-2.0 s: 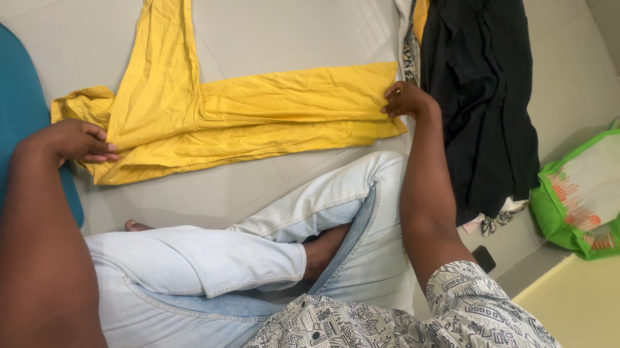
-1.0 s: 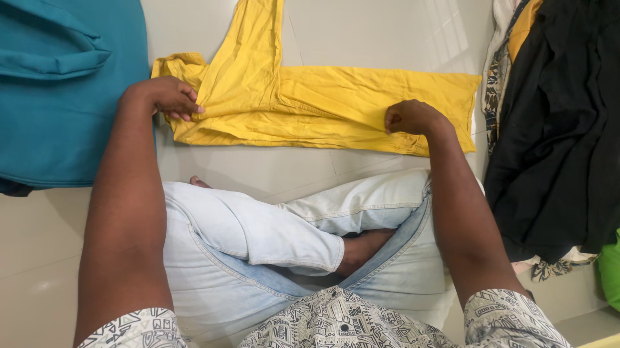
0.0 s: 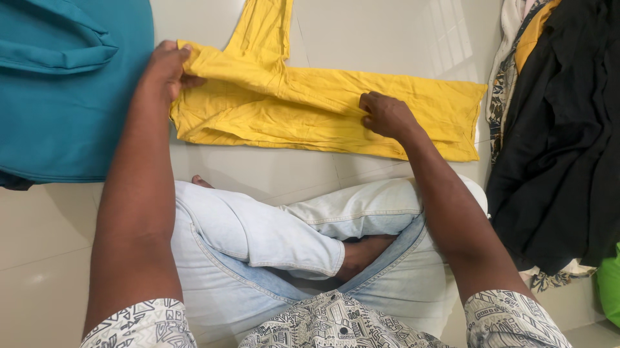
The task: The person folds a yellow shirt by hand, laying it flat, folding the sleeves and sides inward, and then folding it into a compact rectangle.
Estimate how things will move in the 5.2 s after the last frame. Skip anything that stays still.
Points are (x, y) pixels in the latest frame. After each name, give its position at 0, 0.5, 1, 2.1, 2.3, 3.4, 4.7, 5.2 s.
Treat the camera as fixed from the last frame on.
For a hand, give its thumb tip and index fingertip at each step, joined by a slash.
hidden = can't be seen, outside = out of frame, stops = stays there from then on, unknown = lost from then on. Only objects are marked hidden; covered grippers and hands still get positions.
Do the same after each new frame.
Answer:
yellow shirt: (320, 108) (321, 108) (314, 110) (311, 111) (309, 112) (312, 121) (317, 90) (318, 86)
left hand: (189, 45)/(191, 45) (213, 77)/(157, 46) (243, 55)/(231, 49) (216, 61)/(207, 49) (218, 62)/(212, 56) (206, 79)/(209, 69) (233, 141)/(238, 136) (225, 113)/(206, 85)
right hand: (366, 118)/(367, 110) (336, 129)/(333, 114) (339, 129)/(331, 115) (316, 89)/(314, 76) (314, 91)/(310, 76) (311, 117)/(289, 106) (297, 125)/(291, 111) (315, 122)/(299, 114)

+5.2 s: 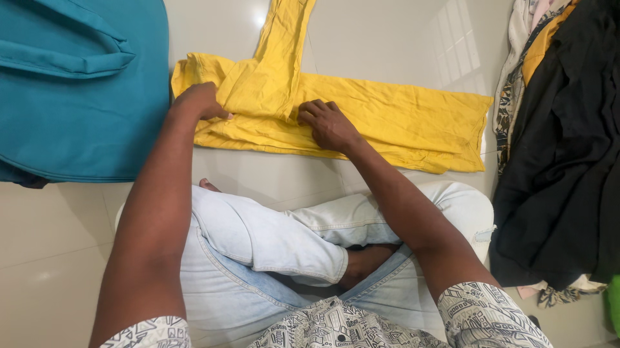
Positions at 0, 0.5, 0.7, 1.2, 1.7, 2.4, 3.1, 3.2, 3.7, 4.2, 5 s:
yellow shirt: (320, 95) (317, 114) (317, 115) (322, 119) (319, 119) (317, 117) (313, 114) (315, 113) (310, 114) (314, 112) (309, 114)
left hand: (229, 119)/(212, 93) (244, 88)/(227, 81) (254, 75)/(244, 71) (273, 135)/(305, 124) (265, 136)/(302, 128) (251, 125)/(289, 112) (248, 108)/(264, 97) (247, 101)/(260, 91) (244, 94)/(245, 87) (245, 92)/(244, 86) (241, 91)/(235, 82)
right hand: (316, 129)/(301, 121) (330, 125)/(328, 120) (334, 108)/(333, 104) (334, 83)/(333, 81) (322, 90)/(329, 74) (360, 132)/(369, 116) (363, 119)/(360, 104) (371, 124)/(371, 112) (393, 138)/(395, 126) (427, 81)/(425, 67) (433, 81)/(435, 91)

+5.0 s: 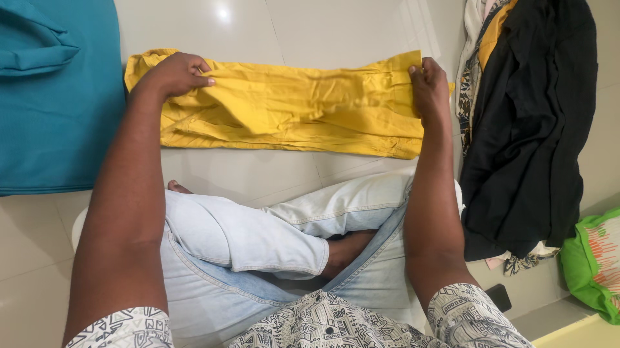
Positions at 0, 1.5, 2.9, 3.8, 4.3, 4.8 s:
left hand: (214, 86)/(207, 76) (198, 83)/(197, 80) (231, 117)/(237, 114) (149, 41)/(134, 56) (197, 60)/(174, 41) (237, 100)/(237, 100)
right hand: (413, 71)/(415, 80) (400, 89)/(401, 95) (401, 102)/(410, 91) (410, 105)/(420, 93) (412, 105)/(420, 92) (453, 99)/(451, 97)

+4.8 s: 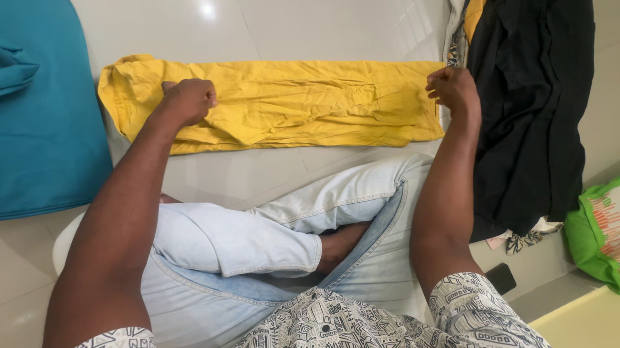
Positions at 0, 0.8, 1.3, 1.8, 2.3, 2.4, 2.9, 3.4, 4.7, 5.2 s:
yellow shirt: (273, 104) (284, 100) (289, 99) (295, 101) (297, 107) (297, 109) (297, 105) (291, 110) (267, 105) (260, 105)
left hand: (211, 103)/(210, 104) (279, 142)/(280, 103) (245, 113)/(234, 74) (187, 147)/(173, 121) (194, 150)/(187, 126) (201, 144)/(191, 121) (217, 131)/(208, 127) (211, 134)/(204, 119) (196, 124)/(194, 114) (325, 130)/(319, 98)
right hand: (432, 82)/(431, 80) (406, 104)/(428, 94) (423, 90)/(444, 67) (380, 78)/(397, 48) (249, 169)/(232, 155) (249, 163)/(234, 148) (261, 127)/(248, 119) (257, 171)/(238, 151) (406, 95)/(428, 85) (408, 82)/(415, 77)

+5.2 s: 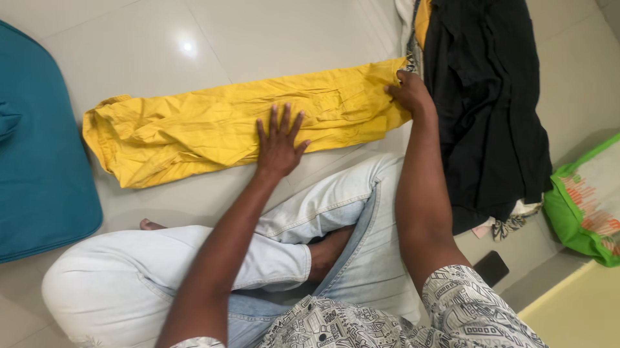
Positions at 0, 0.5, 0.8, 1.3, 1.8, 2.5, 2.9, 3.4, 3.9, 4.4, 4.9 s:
yellow shirt: (244, 122) (216, 125) (212, 126) (206, 128) (204, 131) (204, 128) (201, 128) (208, 128) (214, 126) (200, 130) (203, 129)
left hand: (309, 141)/(301, 112) (247, 103)/(276, 97) (276, 115)/(274, 103) (260, 116)/(256, 100) (257, 118)/(252, 99) (263, 117)/(247, 102) (267, 111)/(257, 96) (252, 96)/(266, 90) (247, 102)/(270, 98) (248, 110)/(262, 104) (243, 121)/(256, 113)
right hand: (386, 90)/(393, 85) (298, 94)/(296, 75) (328, 83)/(329, 75) (323, 94)/(324, 99) (279, 112)/(292, 83) (293, 99)/(302, 77) (283, 159)/(278, 106) (314, 100)/(311, 80) (325, 90)/(328, 73) (261, 146)/(262, 109) (298, 102)/(316, 90)

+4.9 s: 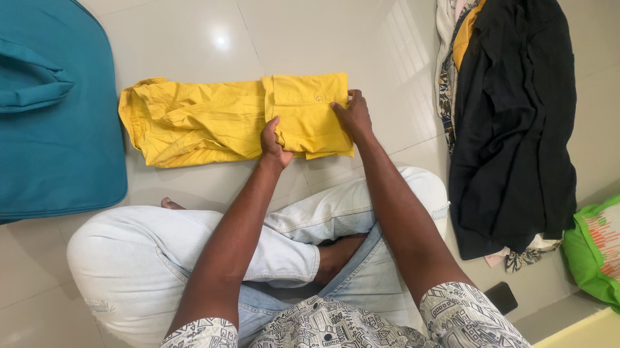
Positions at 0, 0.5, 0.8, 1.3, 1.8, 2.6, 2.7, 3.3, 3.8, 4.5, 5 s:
yellow shirt: (238, 120) (241, 119) (241, 121) (266, 117) (316, 111) (261, 117) (260, 118) (287, 104) (303, 110) (314, 104) (346, 99)
left hand: (277, 116)/(290, 111) (296, 127)/(284, 111) (289, 119)/(268, 92) (334, 133)/(324, 105) (303, 92)/(312, 97) (231, 97)/(228, 95) (228, 101)/(224, 98) (318, 91)/(340, 82) (293, 124)/(279, 95) (320, 134)/(314, 103) (350, 138)/(347, 104)
right hand: (333, 104)/(350, 94) (337, 105)/(348, 102) (340, 115)/(350, 101) (367, 115)/(379, 95) (362, 90)/(375, 50) (297, 116)/(316, 105) (297, 117)/(313, 104) (370, 69)/(347, 74) (398, 101)/(410, 82) (367, 107)/(373, 82) (452, 82)/(460, 57)

